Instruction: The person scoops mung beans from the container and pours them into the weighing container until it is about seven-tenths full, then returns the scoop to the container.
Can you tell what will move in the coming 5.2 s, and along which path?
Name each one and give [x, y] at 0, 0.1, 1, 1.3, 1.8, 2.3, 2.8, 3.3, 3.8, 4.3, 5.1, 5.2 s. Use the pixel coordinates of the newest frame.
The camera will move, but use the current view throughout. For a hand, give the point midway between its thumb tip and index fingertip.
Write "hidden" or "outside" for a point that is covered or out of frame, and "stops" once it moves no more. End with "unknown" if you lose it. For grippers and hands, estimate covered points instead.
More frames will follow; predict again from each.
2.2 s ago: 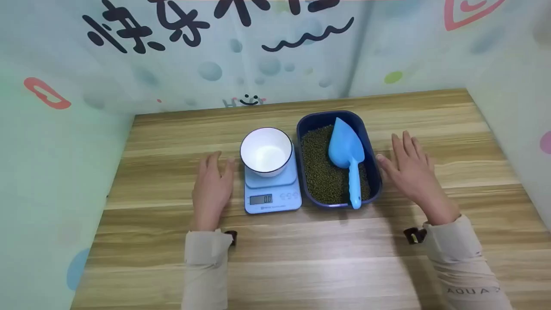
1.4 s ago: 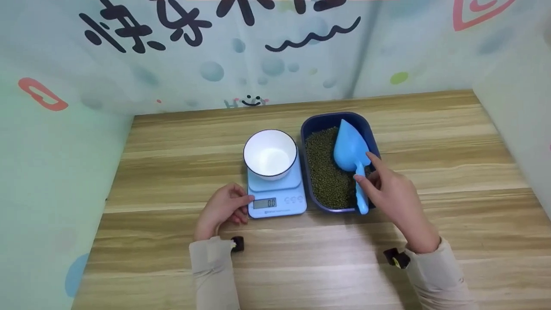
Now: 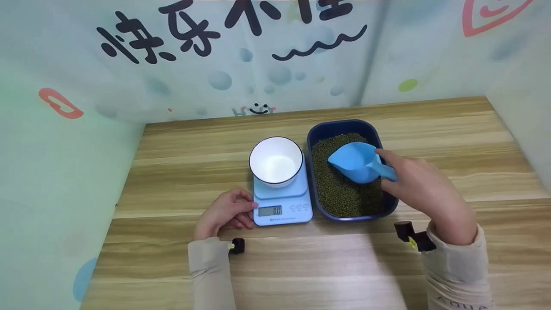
light blue plastic scoop: [362, 164] [362, 164] [370, 168] [382, 175] [376, 185] [365, 177] [357, 172] [349, 167] [342, 158] stops
right hand: [379, 158] [380, 159] [393, 162] [405, 172] [398, 179] [381, 169] [369, 166] [359, 172] [355, 170] [356, 168] [353, 175] [354, 174]

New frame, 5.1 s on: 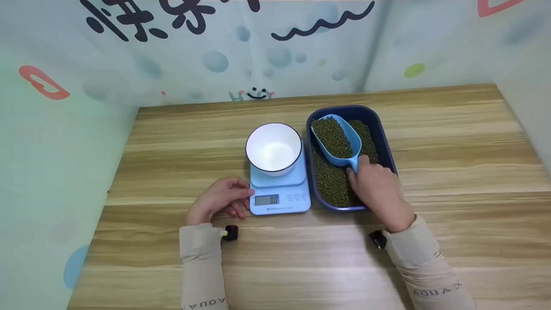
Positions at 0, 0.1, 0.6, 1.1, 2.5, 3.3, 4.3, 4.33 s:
light blue plastic scoop: [340, 145] [340, 145] [341, 145] [340, 145] [345, 138] [334, 133] [318, 133] [318, 132]
right hand: [354, 164] [355, 163] [356, 163] [355, 163] [358, 157] [353, 156] [336, 155] [335, 155]

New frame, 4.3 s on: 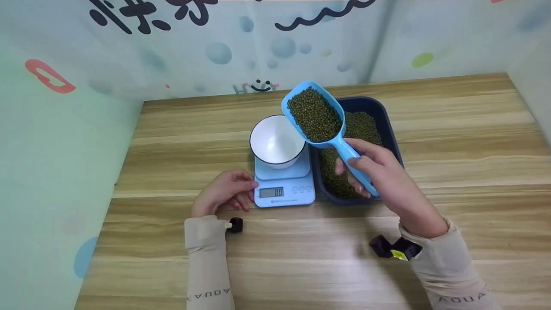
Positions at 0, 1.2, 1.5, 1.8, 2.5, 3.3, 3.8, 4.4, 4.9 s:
light blue plastic scoop: [322, 124] [313, 130] stops

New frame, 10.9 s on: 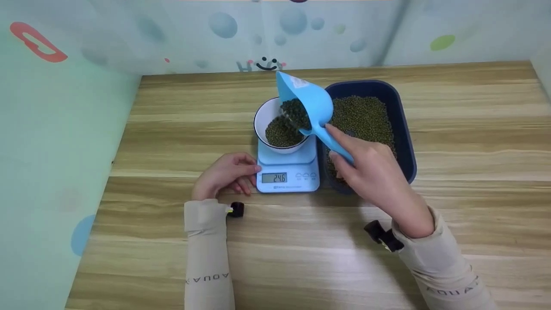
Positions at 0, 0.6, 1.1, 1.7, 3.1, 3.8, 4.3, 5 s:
light blue plastic scoop: [312, 112] [313, 110] [311, 110] [309, 111] [310, 113] [346, 88] [374, 105] [398, 164]
right hand: [328, 133] [329, 133] [328, 132] [328, 132] [331, 132] [382, 115] [425, 122] [438, 146]

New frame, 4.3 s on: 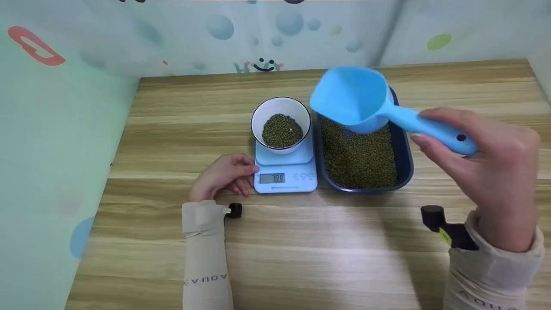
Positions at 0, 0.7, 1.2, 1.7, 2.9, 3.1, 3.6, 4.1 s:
light blue plastic scoop: [368, 105] [393, 164] [376, 154] [364, 143] [351, 127] stops
right hand: [419, 121] [433, 145] [402, 139] [384, 135] [364, 144] [366, 148] [368, 155] [368, 161]

